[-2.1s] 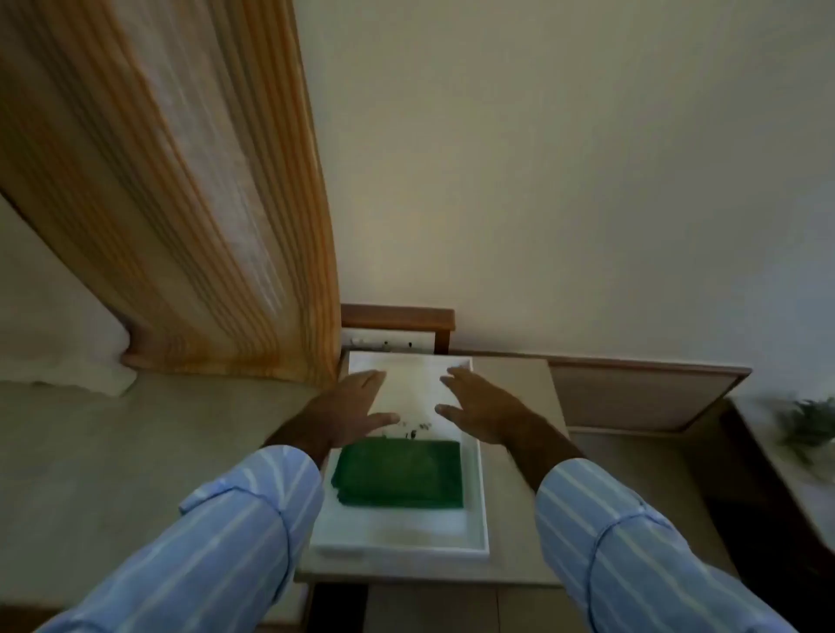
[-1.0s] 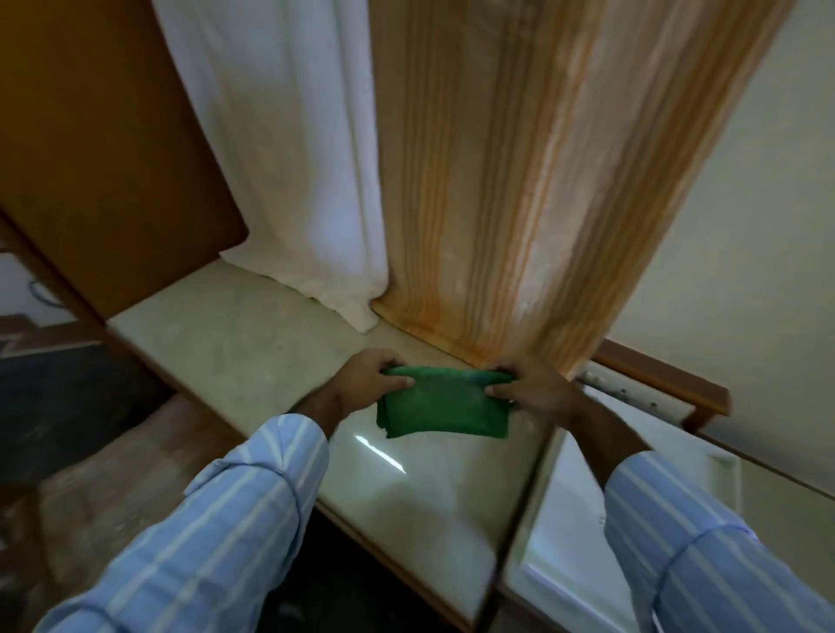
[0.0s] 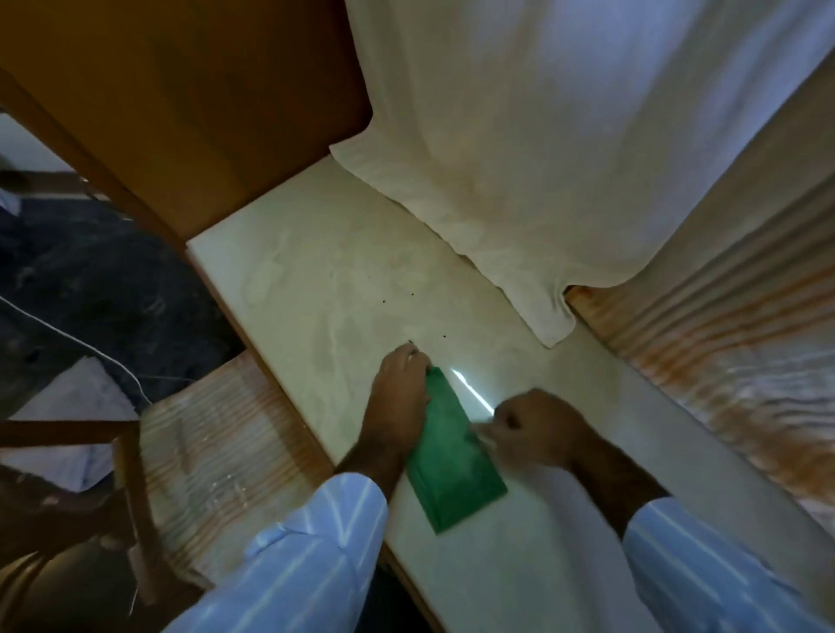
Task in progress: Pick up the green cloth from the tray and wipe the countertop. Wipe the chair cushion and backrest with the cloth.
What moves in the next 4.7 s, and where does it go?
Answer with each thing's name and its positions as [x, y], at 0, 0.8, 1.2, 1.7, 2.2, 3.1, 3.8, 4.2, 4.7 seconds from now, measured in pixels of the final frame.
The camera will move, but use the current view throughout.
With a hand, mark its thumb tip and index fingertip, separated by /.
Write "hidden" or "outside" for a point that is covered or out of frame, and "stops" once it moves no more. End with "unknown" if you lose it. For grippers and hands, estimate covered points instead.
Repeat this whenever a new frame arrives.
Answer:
green folded cloth: [450, 450] [350, 282] [429, 408] [398, 319] [395, 300] [368, 309] [270, 376] [177, 480] [198, 447]
left hand: [425, 395]/[423, 369] [364, 271]/[349, 257] [453, 418]/[456, 384] [417, 321]/[413, 294] [412, 299]/[407, 274] [358, 279]/[332, 250] [244, 375]/[233, 367] [140, 485]/[140, 482] [164, 453]/[166, 457]
right hand: [469, 424]/[512, 445] [489, 361]/[496, 325] [494, 358]/[495, 323] [494, 358]/[496, 323] [496, 357]/[496, 322] [464, 356]/[474, 327] [308, 354]/[317, 348] [211, 462]/[228, 429] [230, 430]/[236, 432]

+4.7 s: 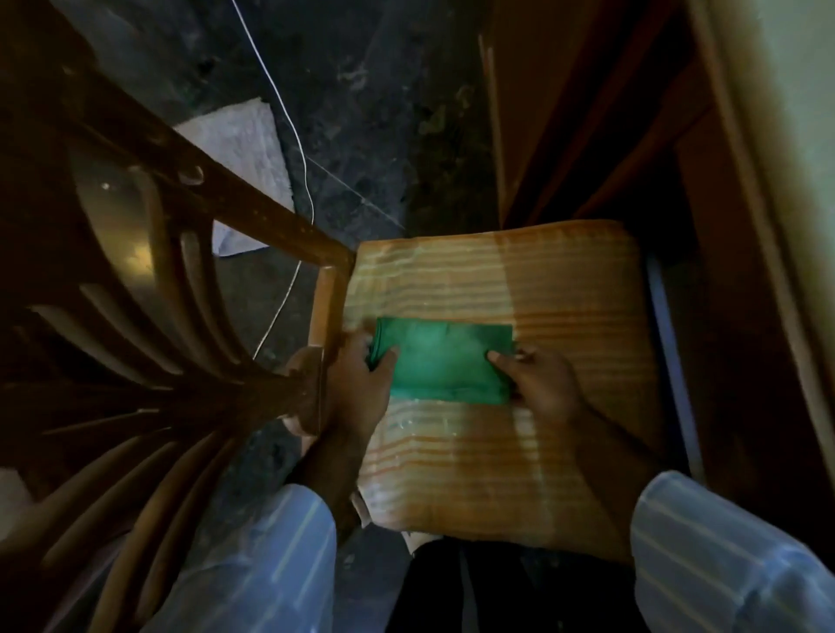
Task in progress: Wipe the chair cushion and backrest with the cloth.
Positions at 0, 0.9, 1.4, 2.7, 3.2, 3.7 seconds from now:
green folded cloth: [442, 360] [428, 292] [434, 544] [412, 348] [514, 452] [501, 372]
left hand: [400, 344]/[387, 341] [418, 312]/[434, 289] [444, 570]/[445, 533] [384, 380]/[381, 343] [512, 479]/[519, 453] [454, 399]/[468, 366]
right hand: [484, 356]/[488, 362] [494, 313]/[489, 284] [491, 309]/[482, 276] stops

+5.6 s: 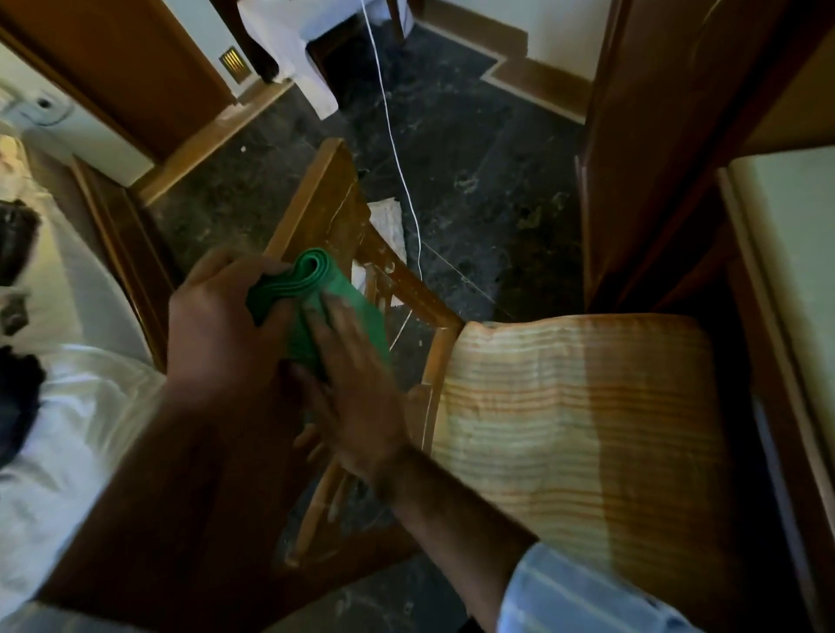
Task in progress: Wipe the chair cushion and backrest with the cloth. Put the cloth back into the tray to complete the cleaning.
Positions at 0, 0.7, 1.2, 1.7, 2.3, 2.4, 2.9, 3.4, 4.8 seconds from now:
green folded cloth: [317, 311] [400, 253] [384, 240] [364, 224] [382, 236] [351, 227] [303, 249] [378, 311] hidden
left hand: [281, 302]/[281, 268] [306, 261]/[285, 210] unknown
right hand: [296, 358]/[312, 296] [370, 285]/[408, 266] unknown

